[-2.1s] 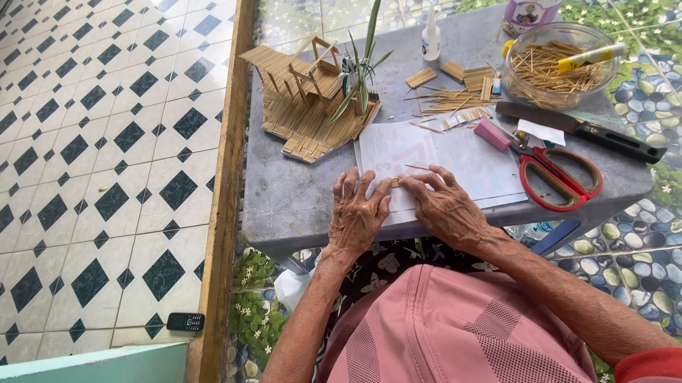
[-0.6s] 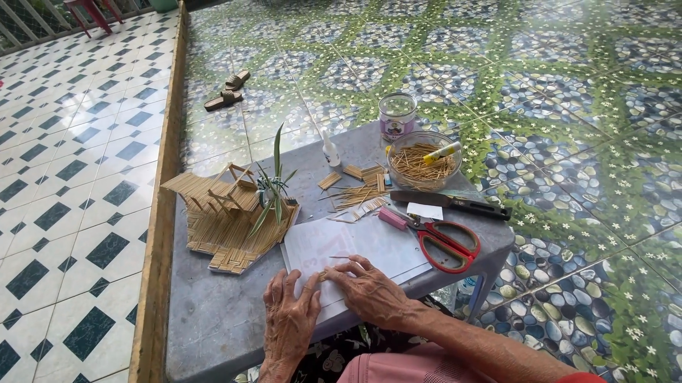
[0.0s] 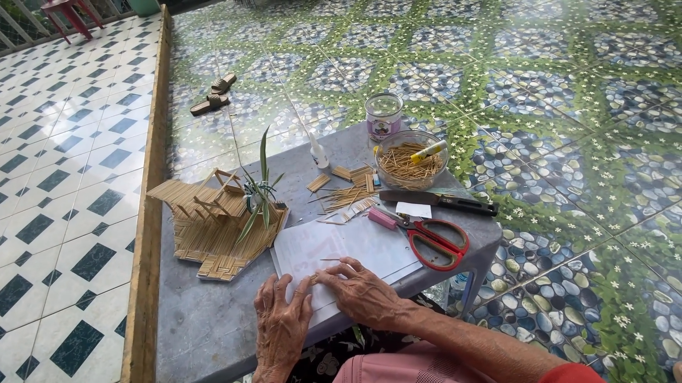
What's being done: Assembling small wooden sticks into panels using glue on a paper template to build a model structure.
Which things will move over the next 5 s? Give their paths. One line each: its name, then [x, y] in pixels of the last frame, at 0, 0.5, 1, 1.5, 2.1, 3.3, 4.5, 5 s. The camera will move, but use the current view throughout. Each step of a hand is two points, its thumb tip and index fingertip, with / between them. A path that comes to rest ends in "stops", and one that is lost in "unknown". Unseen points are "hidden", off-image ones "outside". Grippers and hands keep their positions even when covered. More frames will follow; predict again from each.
small panel of wooden sticks: [314, 279] [314, 279] [302, 285] [303, 283] stops
left hand: [307, 298]/[307, 278] [308, 298]/[307, 276] [302, 297]/[292, 279] [305, 297]/[299, 288] stops
right hand: [339, 288]/[316, 275] [338, 289]/[318, 273] [329, 294]/[310, 276] [327, 291]/[305, 273] [335, 271]/[322, 258] [339, 277]/[312, 263] [340, 282]/[312, 270] [341, 284]/[311, 271]

